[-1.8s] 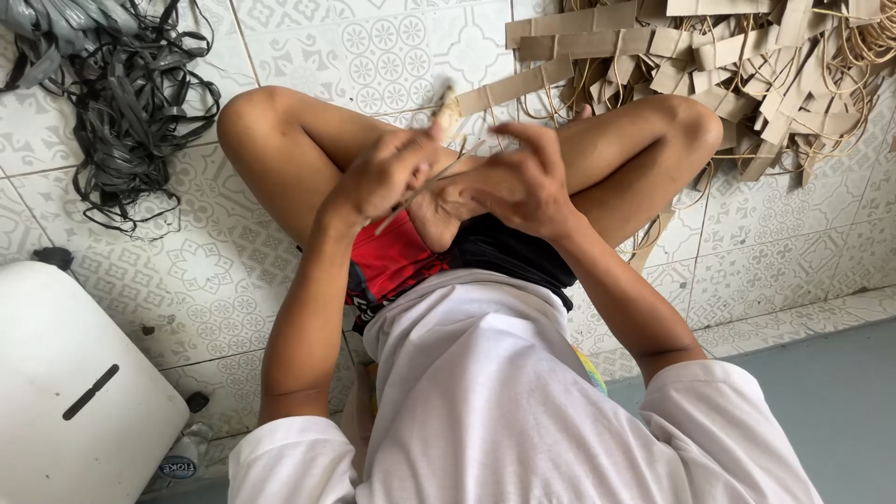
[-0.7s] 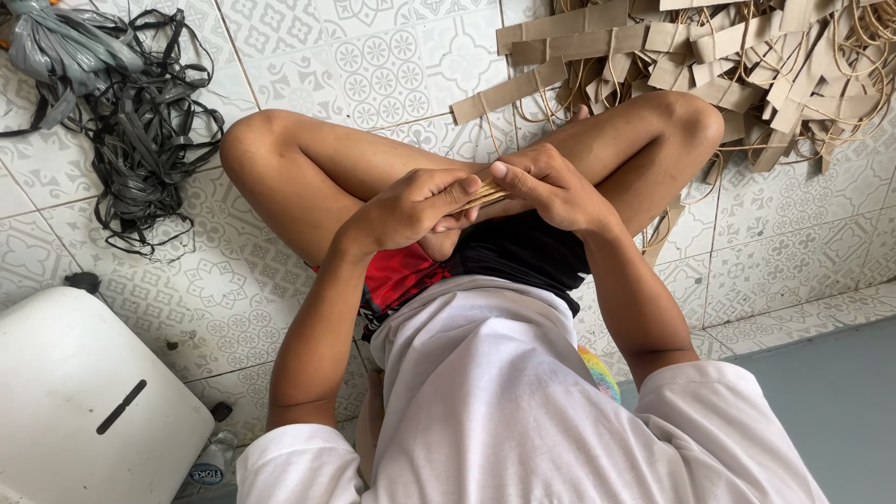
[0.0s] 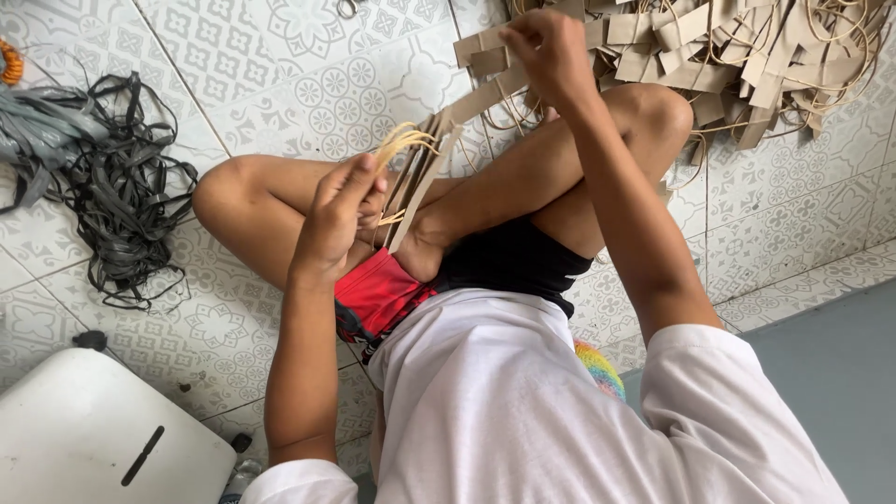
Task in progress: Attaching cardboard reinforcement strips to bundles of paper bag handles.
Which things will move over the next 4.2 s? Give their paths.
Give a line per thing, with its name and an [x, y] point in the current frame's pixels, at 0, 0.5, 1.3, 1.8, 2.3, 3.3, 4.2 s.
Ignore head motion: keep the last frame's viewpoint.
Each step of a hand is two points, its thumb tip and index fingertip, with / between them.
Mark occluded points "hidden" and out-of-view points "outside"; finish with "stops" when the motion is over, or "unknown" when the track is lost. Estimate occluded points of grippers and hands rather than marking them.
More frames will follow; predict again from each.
bundle of paper bag handles with cardboard strips: [409, 175] [386, 155] [372, 165] [304, 141] [144, 164] [490, 118] [439, 113]
twine handle with cardboard strip: [483, 45] [483, 45] [512, 46] [394, 133] [165, 191] hidden hidden
twine handle with cardboard strip: [493, 62] [493, 62] [466, 116] [455, 122] [451, 111] stops
left hand: [370, 161]/[382, 190] [306, 124]/[326, 153] [302, 139]/[325, 167] [288, 167]/[320, 191] [134, 191]/[181, 184] [475, 104]/[460, 150] [389, 62]/[394, 114]
right hand: [504, 34]/[508, 28] [497, 33]/[507, 17] [495, 49]/[502, 49] [502, 132]/[490, 144] [465, 187]/[447, 194] [549, 49]/[559, 34] [503, 35]/[510, 19]

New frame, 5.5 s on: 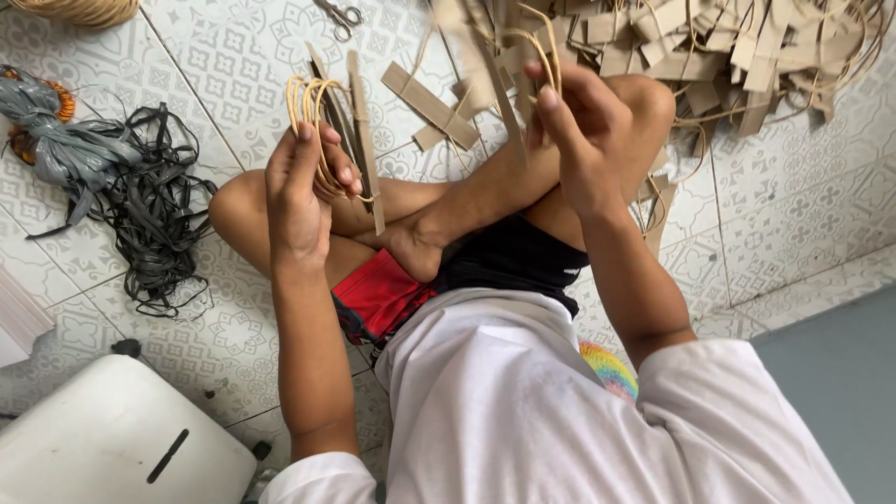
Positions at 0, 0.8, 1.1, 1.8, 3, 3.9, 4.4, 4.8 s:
bundle of paper bag handles with cardboard strips: [333, 137] [396, 89] [363, 75] [373, 137] [408, 199] [379, 170] [416, 210] [423, 210]
pair of twine handles with cardboard strips: [497, 67] [499, 121] [525, 139] [405, 165] hidden hidden hidden hidden
left hand: [304, 129]/[333, 140] [435, 121]/[404, 109] [409, 107]/[359, 50] [386, 156]/[410, 141] [348, 165]/[370, 201] [267, 139]/[317, 183] [375, 168]/[382, 222] [384, 191]/[387, 238]
right hand: [541, 95]/[528, 71] [602, 33]/[569, 50] [608, 57]/[577, 74] [400, 177]/[405, 159] [459, 190]/[460, 174] [473, 119]/[430, 86] [491, 187]/[469, 205] [475, 164]/[493, 206]

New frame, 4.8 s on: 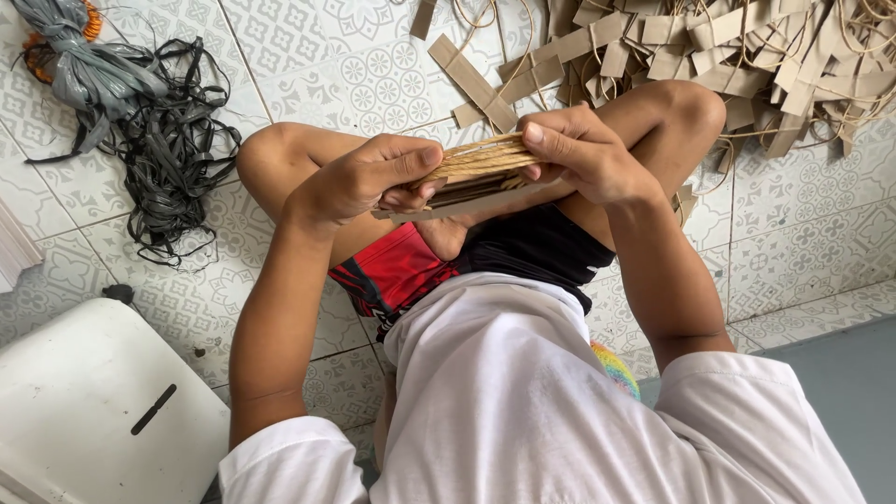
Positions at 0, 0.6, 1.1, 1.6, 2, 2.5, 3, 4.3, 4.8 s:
bundle of paper bag handles with cardboard strips: [469, 174] [468, 192] [380, 148] [322, 122] [384, 113] [385, 117] [382, 131] [333, 144] [315, 142]
twisted twine handle with creased cardboard strip: [424, 17] [424, 17] [424, 17] [477, 44] [495, 99] [468, 139] [465, 160] [458, 152] [449, 164]
left hand: [434, 146]/[426, 197] [469, 163]/[473, 199] [346, 156]/[371, 176] [310, 132]/[343, 154] [480, 183]/[428, 112] [405, 130]/[367, 133] [409, 149]/[365, 145] [369, 154]/[329, 165] [389, 158]/[340, 165]
right hand: [532, 134]/[539, 182] [493, 160]/[508, 190] [461, 21]/outside [470, 31]/[473, 26] [492, 95]/[519, 66] [521, 121]/[511, 123] [542, 125]/[535, 137] [557, 114]/[552, 120] [523, 153]/[561, 65]

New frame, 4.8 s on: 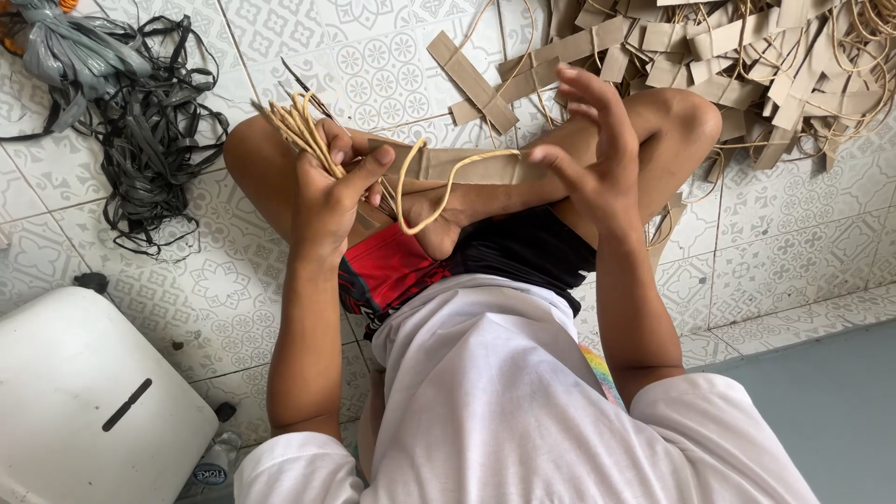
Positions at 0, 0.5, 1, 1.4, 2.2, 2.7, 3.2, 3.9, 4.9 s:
bundle of paper bag handles with cardboard strips: [311, 137] [362, 129] [364, 114] [378, 115] [325, 108] [322, 108] [322, 119] [334, 114] [393, 123]
twisted twine handle with creased cardboard strip: [448, 167] [473, 85] [433, 77] [428, 84] [406, 103] [407, 115] [410, 126] [407, 142] [445, 151]
left hand: [387, 158]/[336, 162] [447, 165]/[397, 156] [436, 122]/[387, 147] [432, 123]/[387, 140] [411, 129]/[381, 157] [411, 131]/[379, 156] [417, 142]/[386, 161] [411, 146]/[390, 137] [448, 171]/[421, 158]
right hand: [524, 159]/[568, 74] [489, 113]/[499, 93] [529, 116]/[510, 123] [524, 119]/[502, 126] [535, 99]/[522, 81] [490, 125]/[510, 73] [524, 102]/[531, 85] [545, 133]/[550, 137] [473, 122]/[485, 76]

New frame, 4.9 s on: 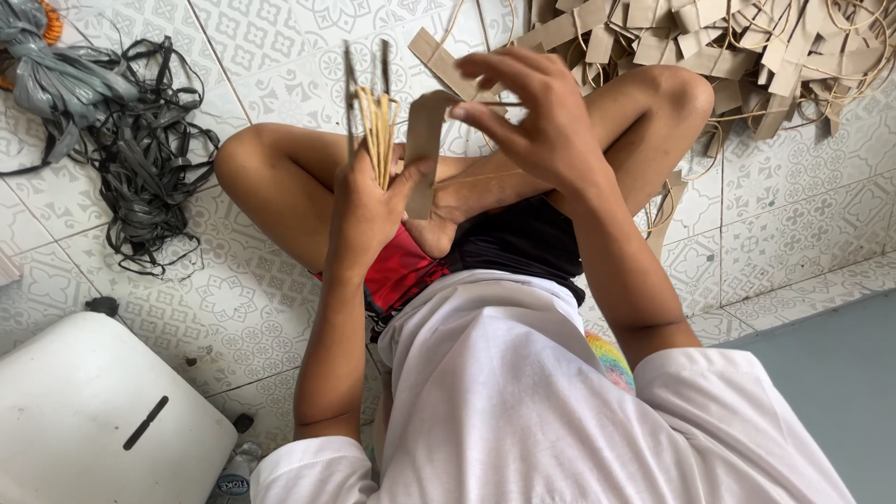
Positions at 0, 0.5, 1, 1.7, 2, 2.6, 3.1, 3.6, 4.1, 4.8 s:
bundle of paper bag handles with cardboard strips: [371, 123] [396, 131] [405, 134] [352, 138] [346, 124] [440, 134] [455, 145] [462, 112] [448, 130] [420, 149]
twisted twine handle with creased cardboard strip: [427, 147] [444, 121] [458, 137] [443, 118] [530, 111] hidden hidden hidden hidden hidden
left hand: [431, 167]/[403, 156] [445, 194]/[418, 168] [445, 205]/[422, 206] [383, 163]/[374, 138] [359, 137]/[384, 151] [453, 166]/[450, 180] [448, 166]/[437, 137] [403, 143]/[343, 114] [407, 145]/[396, 82] [360, 124]/[420, 165]
right hand: [448, 116]/[456, 67] [456, 82]/[462, 102] [461, 113]/[452, 65] [543, 114]/[547, 60] [492, 147]/[485, 121] [450, 169]/[464, 108] [493, 146]/[460, 93] [519, 81]/[520, 58] [525, 98]/[522, 83] [527, 100]/[518, 144]

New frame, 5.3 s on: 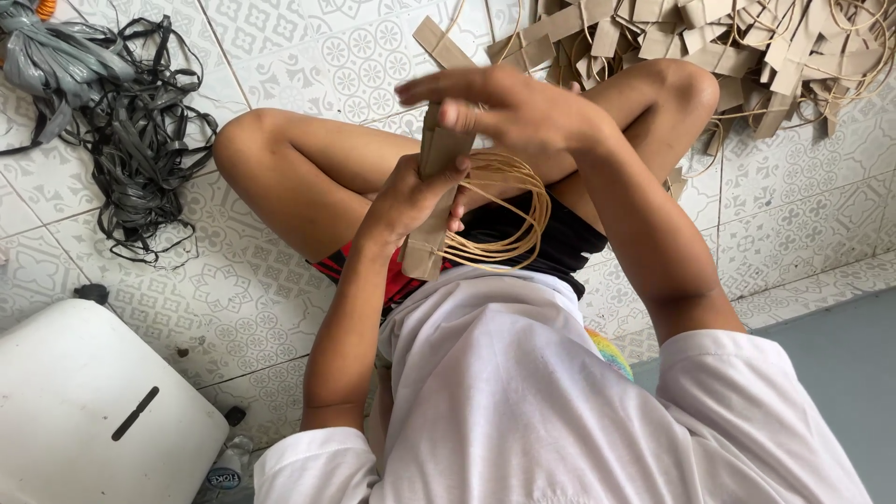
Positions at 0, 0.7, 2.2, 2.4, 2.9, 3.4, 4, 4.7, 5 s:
bundle of paper bag handles with cardboard strips: [462, 199] [467, 227] [453, 187] [447, 186] [427, 182] [425, 181] [398, 148] [433, 183] [413, 179]
left hand: [472, 166]/[462, 190] [484, 183]/[488, 190] [424, 157]/[434, 186] [413, 158]/[428, 191] [403, 161]/[427, 188] [401, 158]/[433, 184] [339, 135]/[410, 97] [403, 167]/[396, 223] [363, 166]/[375, 220]
right hand: [448, 120]/[404, 99] [423, 139]/[376, 96] [488, 193]/[470, 123] [489, 152]/[479, 145] [523, 116]/[549, 162] [475, 144]/[474, 137] [557, 112]/[539, 172] [549, 109]/[520, 154] [526, 121]/[509, 169]

